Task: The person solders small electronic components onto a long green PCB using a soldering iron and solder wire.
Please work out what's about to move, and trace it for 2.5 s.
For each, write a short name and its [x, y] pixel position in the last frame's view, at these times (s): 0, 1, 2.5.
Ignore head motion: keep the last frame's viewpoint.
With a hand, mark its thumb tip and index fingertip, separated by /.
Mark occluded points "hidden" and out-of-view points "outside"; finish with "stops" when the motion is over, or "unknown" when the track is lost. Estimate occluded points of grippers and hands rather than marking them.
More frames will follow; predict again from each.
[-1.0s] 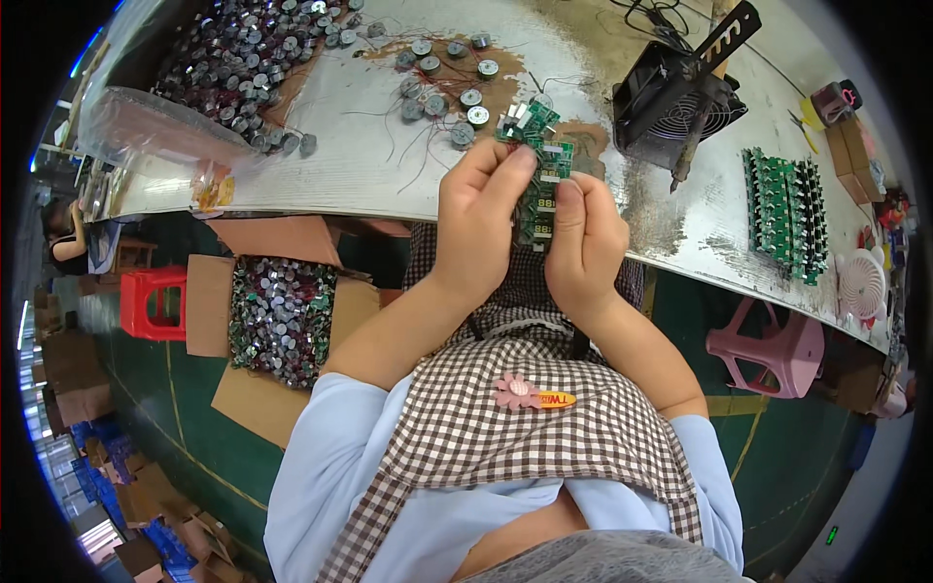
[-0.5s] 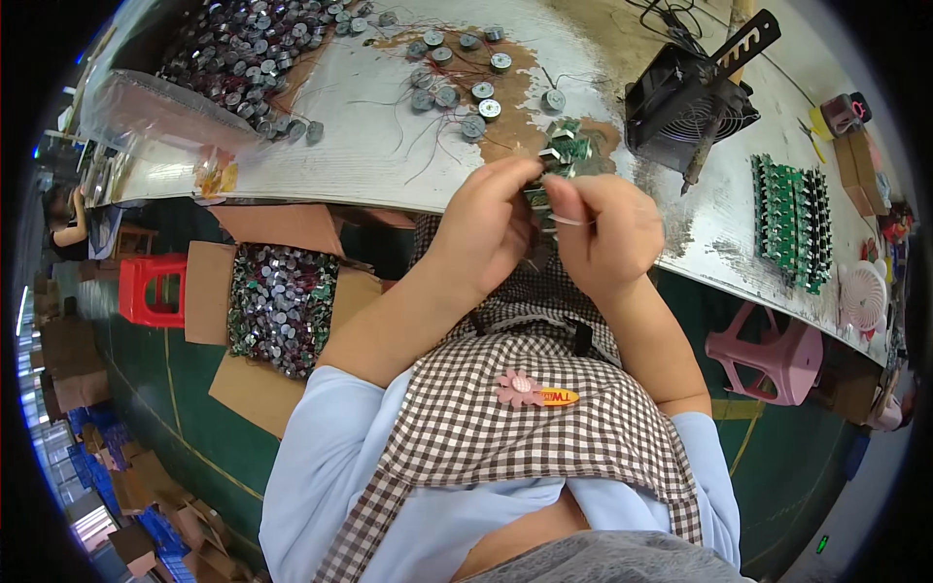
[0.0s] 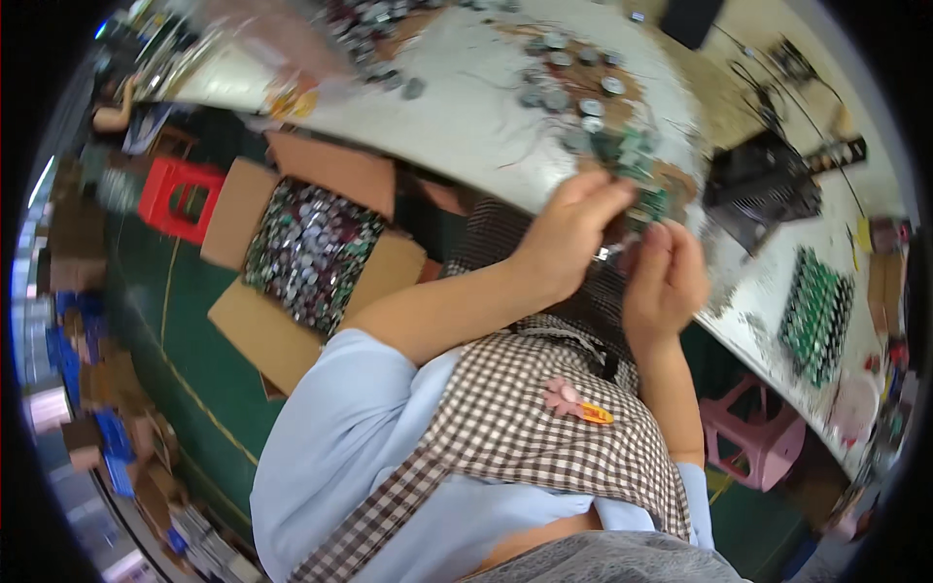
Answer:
bunch of small green circuit boards with wired motors: [634, 189] [276, 181] hidden
left hand: [622, 185]/[636, 191] [289, 177]/[282, 181] [714, 329]/[701, 344]
right hand: [650, 226]/[647, 219] [584, 264]/[574, 238] [714, 358]/[719, 361]

